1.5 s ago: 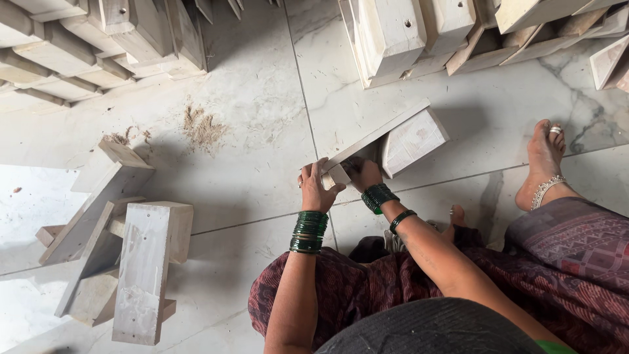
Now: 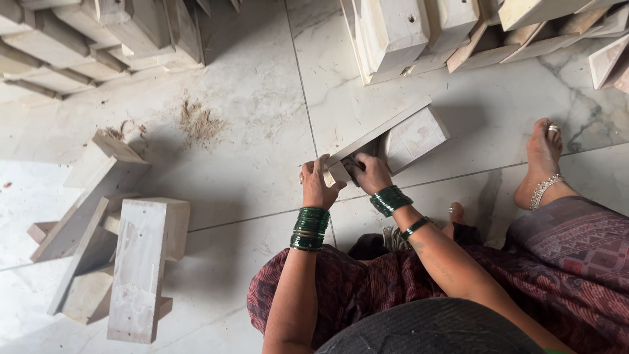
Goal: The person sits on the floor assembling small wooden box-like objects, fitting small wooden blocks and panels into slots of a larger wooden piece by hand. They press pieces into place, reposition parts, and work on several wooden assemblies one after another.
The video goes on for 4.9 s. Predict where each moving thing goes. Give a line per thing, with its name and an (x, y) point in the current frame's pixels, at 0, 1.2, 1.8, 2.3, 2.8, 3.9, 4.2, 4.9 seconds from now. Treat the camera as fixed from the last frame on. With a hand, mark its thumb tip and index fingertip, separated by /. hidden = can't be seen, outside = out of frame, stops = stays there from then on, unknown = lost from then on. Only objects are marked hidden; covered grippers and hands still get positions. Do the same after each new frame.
small folded piece of sandpaper: (352, 165) (351, 168) (348, 165) (353, 167) (353, 169) (334, 174) stops
left hand: (345, 187)/(328, 156) (344, 189)/(327, 157) (341, 178)/(328, 156) (328, 168)/(324, 160) (331, 171)/(326, 159) (327, 175)/(325, 160) stops
right hand: (345, 164)/(350, 161) (346, 165)/(350, 164) (343, 166)/(349, 165) (346, 170)/(350, 168) (347, 170)/(349, 168) (342, 171)/(340, 172) stops

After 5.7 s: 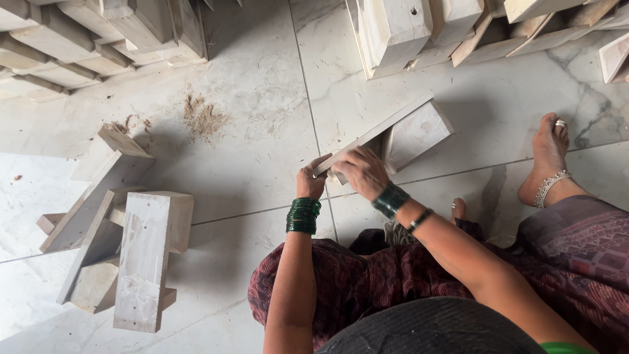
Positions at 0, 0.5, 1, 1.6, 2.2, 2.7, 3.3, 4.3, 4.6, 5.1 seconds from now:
small folded piece of sandpaper: (334, 172) (334, 170) (335, 170) (334, 157) (336, 161) (337, 162) (339, 179) (338, 180) (339, 154) (332, 158)
right hand: (344, 170)/(340, 172) (343, 171)/(339, 173) (343, 168)/(341, 168) (350, 164)/(343, 163) (344, 162)/(341, 164) (344, 162)/(338, 163) (344, 166)/(339, 167) (343, 167)/(340, 167) (347, 159)/(345, 158) (345, 165)/(342, 163)

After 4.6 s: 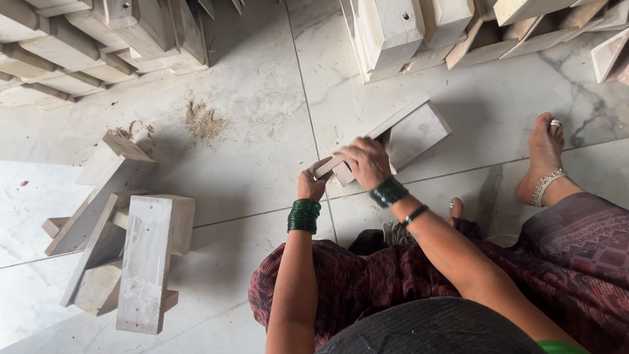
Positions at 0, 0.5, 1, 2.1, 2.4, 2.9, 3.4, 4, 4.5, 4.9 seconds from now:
small folded piece of sandpaper: (338, 156) (331, 160) (343, 155) hidden hidden hidden (329, 158) (367, 135) (401, 114) (340, 146)
right hand: (346, 162)/(344, 160) (344, 168)/(341, 165) (340, 158)/(343, 160) (383, 121)/(384, 118) (392, 110)/(391, 109) (390, 114)/(391, 111) (340, 152)/(345, 153) (409, 103)/(414, 99) (391, 121)/(394, 123) (356, 143)/(356, 140)

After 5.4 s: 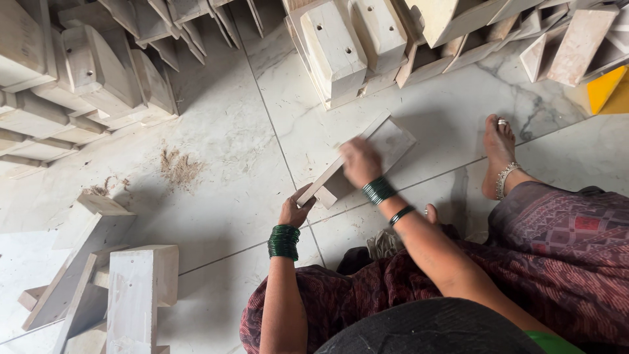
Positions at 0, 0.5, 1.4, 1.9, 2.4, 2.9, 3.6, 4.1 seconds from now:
whitewashed wooden holder with backboard: (359, 156) (358, 156) (358, 158) (357, 157) (358, 158) (357, 158) (352, 155) (339, 152)
small folded piece of sandpaper: (343, 148) (344, 145) (346, 141) (306, 189) (395, 128) (395, 125) (390, 113) (368, 97)
left hand: (315, 198)/(312, 183) (316, 197)/(312, 183) (317, 199)/(312, 186) (315, 199)/(310, 190) (316, 197)/(310, 186) (315, 197)/(309, 186) (312, 193)/(301, 193) (305, 189)/(288, 191)
right hand: (339, 157)/(337, 155) (356, 145)/(352, 143) (349, 151)/(346, 148) (320, 179)/(320, 179) (387, 133)/(393, 133) (396, 129)/(401, 126) (390, 111)/(397, 107) (369, 97)/(375, 94)

